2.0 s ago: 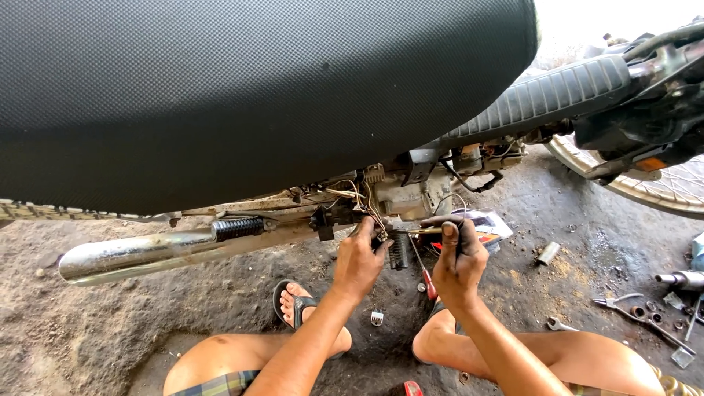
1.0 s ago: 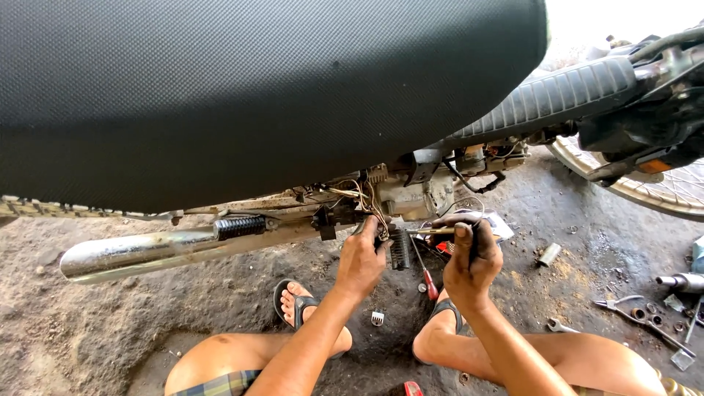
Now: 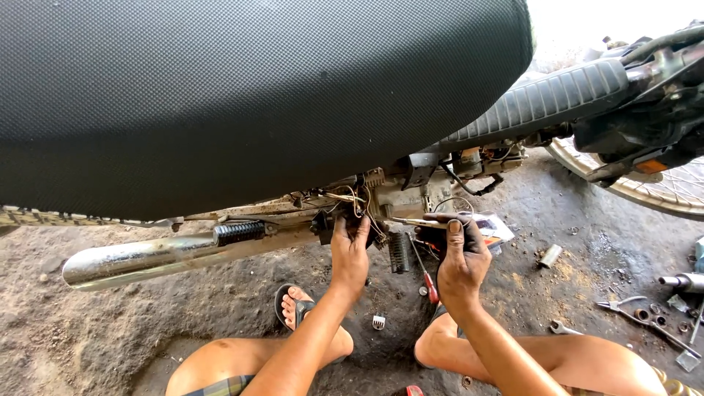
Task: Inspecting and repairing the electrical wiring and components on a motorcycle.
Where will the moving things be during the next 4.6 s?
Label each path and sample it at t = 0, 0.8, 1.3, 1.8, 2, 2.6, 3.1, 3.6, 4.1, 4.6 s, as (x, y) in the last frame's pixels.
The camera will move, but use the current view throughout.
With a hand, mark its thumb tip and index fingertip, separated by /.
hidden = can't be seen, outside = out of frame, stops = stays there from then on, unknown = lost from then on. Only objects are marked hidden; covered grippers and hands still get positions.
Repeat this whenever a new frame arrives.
test probe with black body: (438, 223) (431, 223) (433, 224) (407, 243) (397, 251) (397, 261) (393, 274) (381, 282) (381, 278) (375, 204)
small black relay: (349, 220) (352, 219) (351, 220) (350, 219) (347, 220) (352, 228) (354, 237) (345, 229) (334, 219) (339, 226)
left hand: (365, 217)/(361, 212) (367, 216)/(375, 210) (367, 219)/(369, 217) (359, 223)/(368, 223) (357, 224)/(366, 223) (369, 230)/(375, 229) (370, 240)/(367, 237) (367, 227)/(359, 231) (358, 223)/(356, 228) (354, 231)/(356, 229)
right hand: (455, 222)/(439, 219) (445, 224)/(430, 221) (450, 222)/(433, 221) (396, 239)/(401, 228) (377, 258)/(386, 240) (374, 273)/(383, 267) (373, 290)/(383, 279) (367, 294)/(386, 276) (360, 288)/(380, 270) (366, 202)/(364, 201)

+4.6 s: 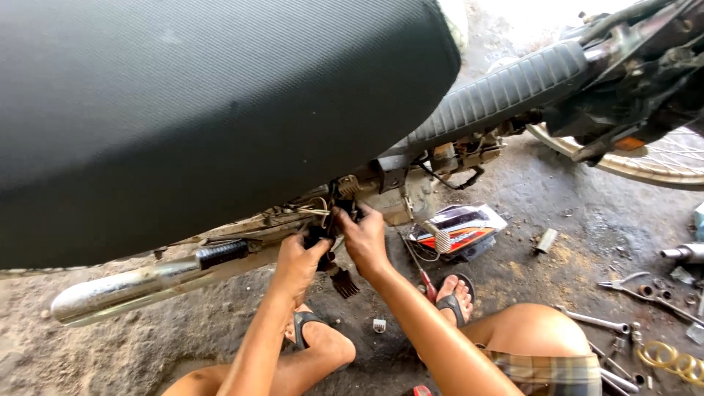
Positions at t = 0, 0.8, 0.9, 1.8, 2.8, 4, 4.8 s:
test probe with black body: (348, 211) (355, 217) (356, 229) (373, 295) (373, 278) (363, 215) (346, 197)
bundle of electrical wires: (322, 213) (306, 218) (305, 219) (336, 250) (263, 331) stops
small black relay: (315, 238) (311, 241) (315, 246) (312, 246) (240, 237) (264, 226) hidden
left hand: (330, 241)/(332, 239) (328, 245)/(322, 238) (331, 248)/(321, 239) (332, 256)/(314, 248) (252, 230)/(245, 249) (280, 225)/(265, 210) (253, 216)/(262, 206)
right hand: (338, 210)/(337, 209) (346, 213)/(350, 210) (346, 225)/(349, 225) (366, 297)/(373, 295) (363, 306)/(378, 285) (353, 223)/(351, 204) (337, 197)/(332, 181)

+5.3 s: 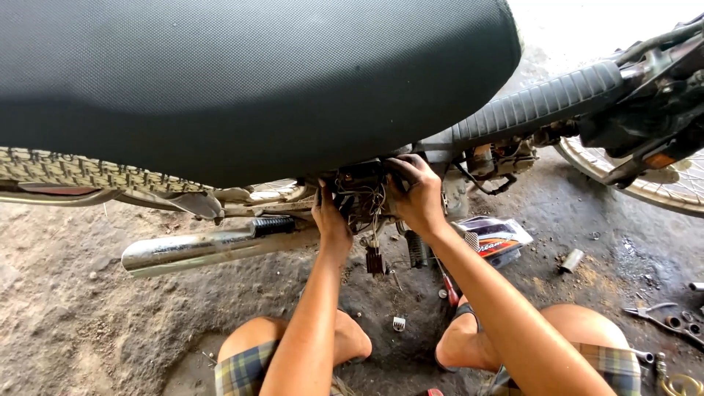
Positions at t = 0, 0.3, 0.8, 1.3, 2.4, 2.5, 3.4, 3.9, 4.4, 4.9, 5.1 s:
test probe with black body: (400, 176) (394, 183) (393, 194) (388, 173) (392, 215) (364, 233) hidden hidden hidden hidden hidden
dusty grey battery box: (357, 174) (359, 178) (361, 186) (364, 179) (373, 199) (349, 213) (299, 211) (316, 206) (308, 212) (312, 203) (312, 204)
left hand: (320, 182)/(325, 176) (325, 184)/(325, 176) (322, 195)/(337, 190) (334, 198)/(343, 195) (368, 240)/(356, 214) (371, 241)/(359, 213) (355, 221)/(338, 207) (352, 227)/(333, 218) (337, 230)/(322, 218) (332, 233)/(322, 214) (326, 233)/(323, 217)
right hand: (389, 177)/(387, 160) (387, 185)/(389, 159) (387, 200)/(389, 186) (365, 183)/(390, 154) (364, 232)/(405, 182) (352, 247)/(376, 189) (316, 246)/(316, 205) (326, 236)/(324, 189) (322, 236)/(324, 188) (320, 234)/(330, 184) (321, 235)/(326, 191)

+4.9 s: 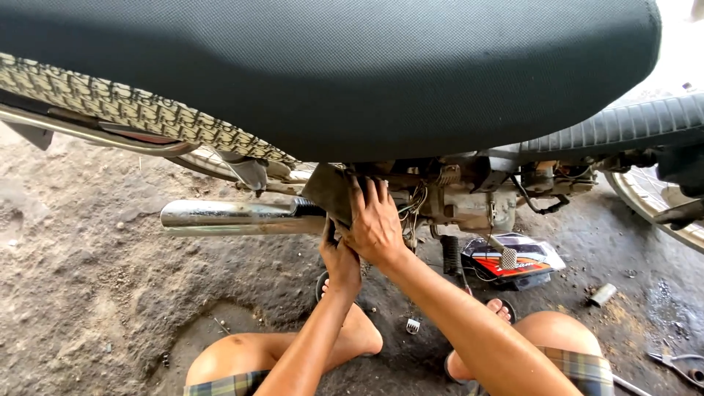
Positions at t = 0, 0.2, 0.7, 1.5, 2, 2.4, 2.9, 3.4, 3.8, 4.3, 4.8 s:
bundle of electrical wires: (412, 207) (412, 207) (412, 207) (412, 207) (413, 210) (415, 211) (418, 210) (418, 208) (427, 207) (419, 210) (427, 206)
dusty grey battery box: (332, 192) (330, 193) (318, 191) (318, 198) (340, 205) stops
left hand: (348, 225)/(338, 205) (339, 224)/(338, 207) (321, 203)/(325, 196) (329, 205)/(296, 196) (393, 195)/(387, 177) (404, 194)/(397, 178) (394, 191)/(390, 185) (387, 196)/(385, 192) (402, 199)/(395, 184) (390, 201)/(387, 194) (393, 189)/(386, 183)
right hand: (337, 225)/(354, 175) (336, 226)/(348, 182) (342, 228)/(341, 184) (416, 208)/(414, 202) (419, 203)/(417, 205) (414, 208)/(409, 202) (417, 202)/(412, 201) (413, 202)/(411, 201) (418, 208)/(416, 205) (422, 216)/(413, 218) (412, 203)/(409, 199)

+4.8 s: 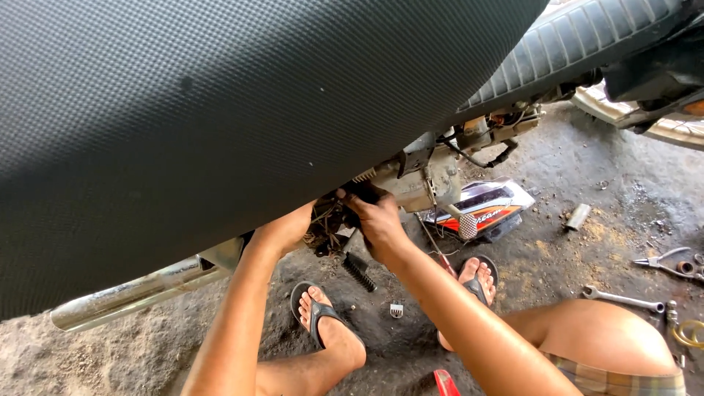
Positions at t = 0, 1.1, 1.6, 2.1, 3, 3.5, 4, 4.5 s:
test probe with black body: (364, 194) (368, 196) (363, 198) (363, 196) (362, 201) (360, 199) (354, 212) (355, 201)
left hand: (317, 186)/(312, 178) (329, 201)/(324, 187) (338, 189)/(329, 180) (327, 184)/(328, 182) (310, 191)/(306, 178) (306, 194)/(305, 191) (303, 201)/(304, 197) (303, 194)/(312, 199)
right hand: (344, 193)/(341, 189) (350, 189)/(350, 193) (344, 196)/(339, 196) (346, 200)/(341, 198) (340, 194)/(331, 193) (341, 206)/(338, 195) (338, 221)/(333, 216) (336, 211)/(334, 196)

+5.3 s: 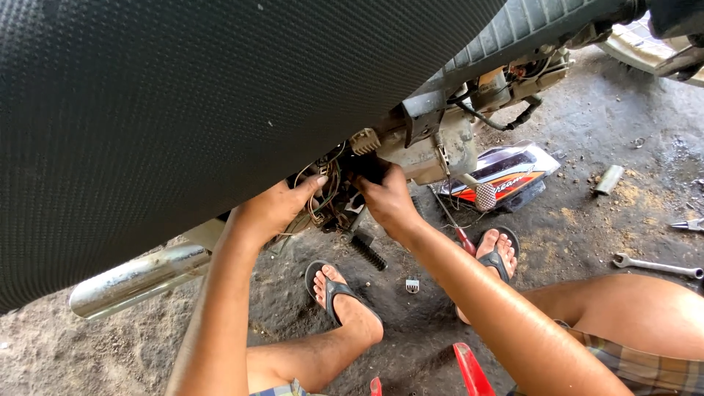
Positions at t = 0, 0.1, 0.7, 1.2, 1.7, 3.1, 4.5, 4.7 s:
test probe with black body: (368, 171) (368, 171) (359, 192) (352, 200) (344, 205) (351, 171) (337, 173) (342, 186)
left hand: (326, 178)/(313, 157) (327, 175)/(311, 149) (323, 172)/(309, 152) (319, 173)/(308, 149) (312, 175)/(305, 160) (318, 150)/(308, 132) (314, 153)/(304, 133) (317, 156)/(306, 134)
right hand: (352, 175)/(345, 169) (356, 177)/(348, 170) (343, 207)/(338, 198) (334, 218)/(327, 200) (331, 194)/(328, 187) (332, 167)/(330, 156) (342, 151)/(340, 148) (333, 154)/(330, 160)

